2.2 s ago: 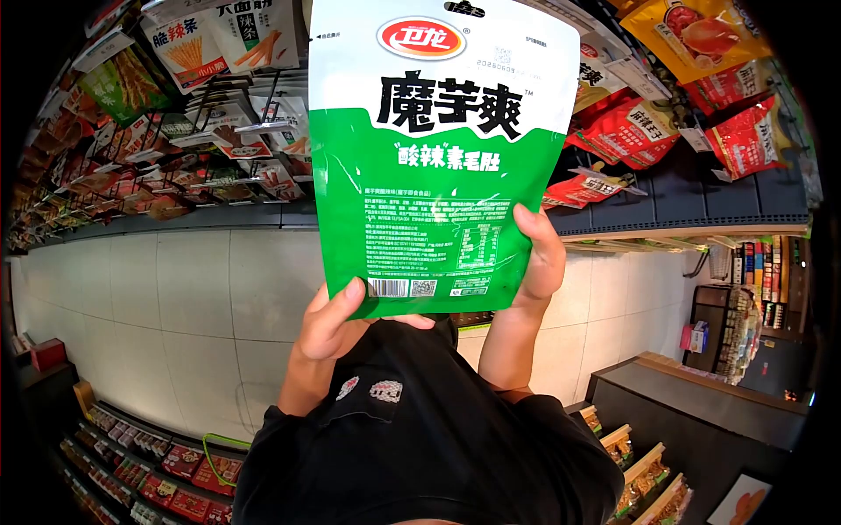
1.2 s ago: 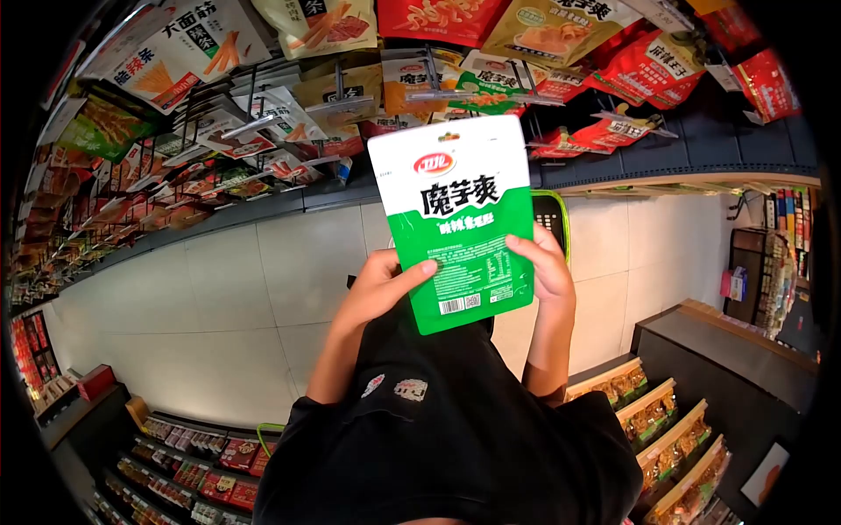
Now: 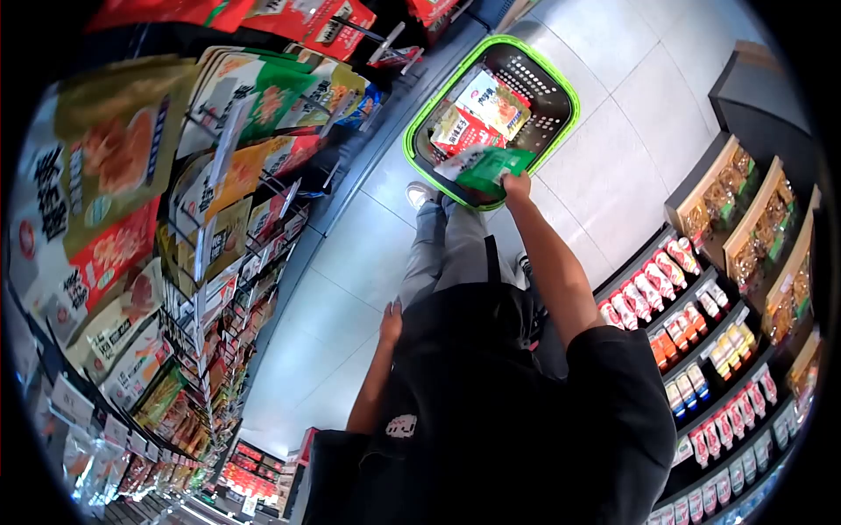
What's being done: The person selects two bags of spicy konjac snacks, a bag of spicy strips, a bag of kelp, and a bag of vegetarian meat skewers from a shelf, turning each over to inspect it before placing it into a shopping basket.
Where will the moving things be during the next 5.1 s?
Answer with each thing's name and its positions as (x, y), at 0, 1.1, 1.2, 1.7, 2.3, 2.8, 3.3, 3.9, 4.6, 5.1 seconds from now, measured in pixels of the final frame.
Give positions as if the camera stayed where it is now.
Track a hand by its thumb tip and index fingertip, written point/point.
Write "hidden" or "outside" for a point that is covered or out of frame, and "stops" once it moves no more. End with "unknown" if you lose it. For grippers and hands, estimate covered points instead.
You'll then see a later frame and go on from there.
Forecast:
green and white konjac snack bag: (486, 167) (463, 152) stops
gold kelp snack bag: (223, 239) (223, 239) (223, 239) (223, 239) (223, 239) (223, 239) (223, 239) (224, 249) (253, 320) (263, 340)
black shopping basket with green rim: (493, 122) (469, 135) (465, 140) (461, 145) (437, 179) (441, 185) stops
left hand: (397, 303)/(386, 299) (333, 317)/(334, 314) (326, 319)/(328, 316) (323, 324)/(326, 321) (327, 328)/(331, 325) (334, 313)/(337, 308) (325, 311)/(329, 307) (324, 307)/(328, 302) (256, 343)/(270, 328) (254, 370)/(259, 356)
right hand: (506, 173)/(507, 167) (443, 209)/(457, 189) (442, 212)/(458, 190) (442, 219)/(456, 196) (409, 243)/(424, 221) (260, 243)/(257, 223) (213, 241)/(204, 208) (225, 258)/(233, 243) (236, 317)/(241, 309) (257, 330)/(259, 325)

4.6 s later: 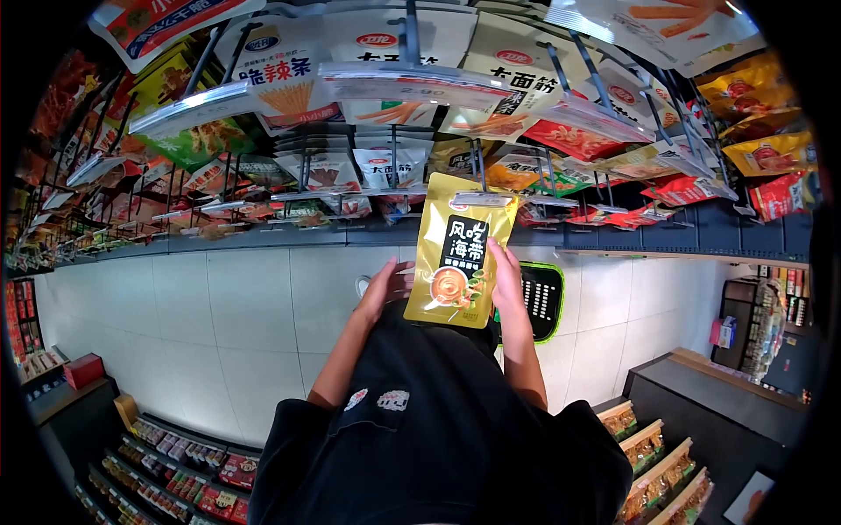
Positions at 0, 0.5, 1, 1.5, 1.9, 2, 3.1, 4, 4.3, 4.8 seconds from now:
gold kelp snack bag: (460, 252) (435, 271) (455, 289) (488, 280) (461, 278) (447, 270) (449, 262) (453, 259) (450, 259) (453, 250)
left hand: (395, 263)/(411, 268) (414, 283)/(422, 278) (421, 313)/(432, 303) (457, 315)/(464, 300) (436, 319)/(438, 299) (420, 317)/(422, 293) (419, 304)/(420, 286) (430, 312)/(426, 289) (430, 314)/(427, 289) (428, 307)/(419, 276)
right hand: (492, 240)/(485, 239) (467, 263)/(452, 260) (487, 300)/(479, 288) (527, 297)/(516, 270) (514, 317)/(501, 282) (500, 329)/(484, 293) (495, 315)/(483, 292) (499, 307)/(488, 288) (496, 306)/(484, 286) (500, 302)/(490, 281)

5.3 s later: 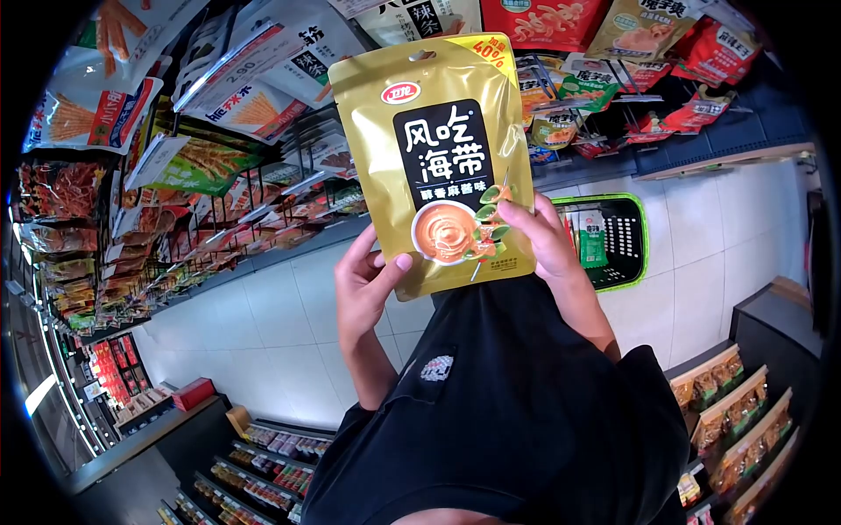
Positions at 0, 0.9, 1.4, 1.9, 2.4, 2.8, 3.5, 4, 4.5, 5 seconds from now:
gold kelp snack bag: (439, 164) (435, 166) (435, 171) (455, 164) (396, 209) (407, 213) (424, 218) stops
left hand: (408, 255)/(388, 211) (403, 261)/(386, 221) (374, 255)/(368, 229) (421, 274)/(396, 225) unknown
right hand: (504, 205)/(491, 193) (499, 212)/(488, 204) (499, 221)/(489, 213) (507, 242)/(498, 219) (461, 325)/(453, 257) (517, 243)/(522, 203) (497, 243)/(489, 216) (501, 240)/(492, 214) unknown

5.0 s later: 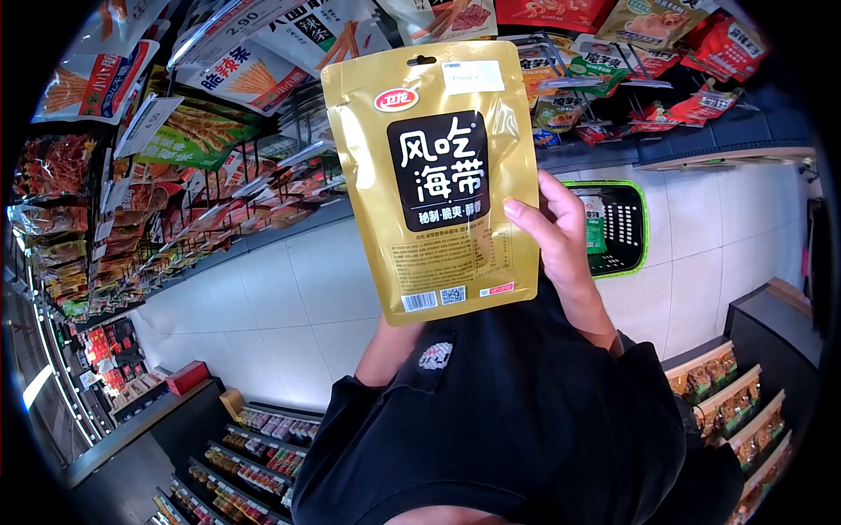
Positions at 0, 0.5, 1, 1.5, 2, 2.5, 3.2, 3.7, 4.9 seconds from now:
gold kelp snack bag: (435, 180) (433, 179) (432, 179) (433, 179) (427, 179) (430, 180) (461, 160) (483, 146) (435, 192)
right hand: (512, 204)/(503, 179) (512, 202)/(504, 177) (513, 201)/(505, 178) (514, 202)/(505, 175) (507, 202)/(497, 172) (501, 199)/(490, 173) (499, 212)/(532, 134) (538, 220)/(504, 173) (506, 190)/(472, 181)

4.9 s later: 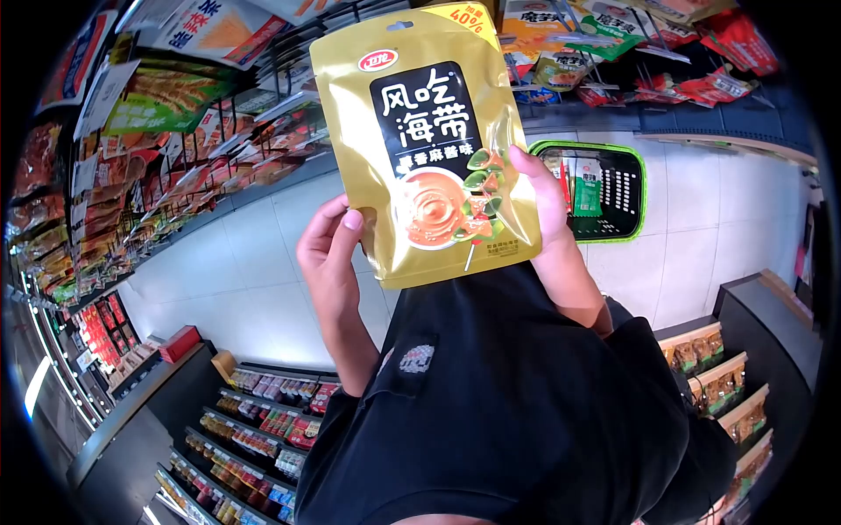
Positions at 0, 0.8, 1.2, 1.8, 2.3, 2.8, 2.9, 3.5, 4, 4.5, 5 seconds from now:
gold kelp snack bag: (427, 144) (305, 216) (322, 220) (378, 156) (595, 179) (573, 172) (513, 205) stops
black shopping basket with green rim: (585, 192) (585, 192) (585, 192) (585, 192) (585, 192) (585, 192) (585, 192) (576, 191) (555, 191) (539, 194) (507, 203)
left hand: (353, 210)/(353, 192) (269, 269)/(276, 258) (273, 253)/(280, 246) (335, 217)/(335, 206) (430, 225)/(425, 214) (443, 228)/(434, 229) (438, 228)/(430, 229) (381, 238)/(379, 235) (383, 270)/(380, 267) (361, 282)/(359, 277) (330, 272)/(331, 270)
right hand: (514, 146)/(474, 134) (351, 221)/(330, 216) (346, 244)/(346, 227) (421, 211)/(423, 192) (596, 202)/(599, 200) (582, 188)/(589, 190) (570, 174)/(572, 179) (514, 212)/(535, 204) (490, 211)/(513, 200) (473, 222)/(495, 215) (439, 231)/(459, 221)

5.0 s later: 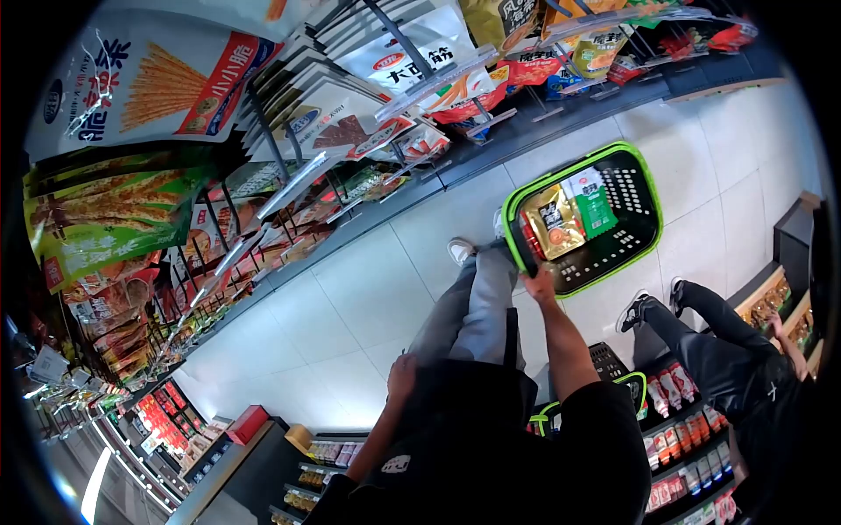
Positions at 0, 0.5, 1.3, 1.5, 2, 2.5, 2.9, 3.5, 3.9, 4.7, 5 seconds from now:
black shopping basket with green rim: (582, 220) (571, 228) (570, 231) (572, 231) (571, 232) (571, 230) (568, 235) (506, 254) (439, 268) (356, 298) (335, 307)
left hand: (412, 359)/(411, 355) (409, 361)/(409, 358) (412, 365)/(411, 360) (412, 374)/(410, 369) (439, 395)/(434, 387) (449, 407)/(445, 400) (436, 412)/(432, 407) (382, 417)/(388, 413) (355, 415)/(363, 411) (316, 428)/(322, 425) (312, 428)/(319, 426)
right hand: (520, 275)/(539, 257) (498, 281)/(513, 273) (511, 289)/(521, 282) (512, 285)/(527, 270) (509, 287)/(505, 276) (511, 280)/(512, 278) (525, 292)/(526, 283) (471, 290)/(485, 287) (412, 299)/(429, 296) (333, 326)/(346, 316) (317, 337)/(328, 327)

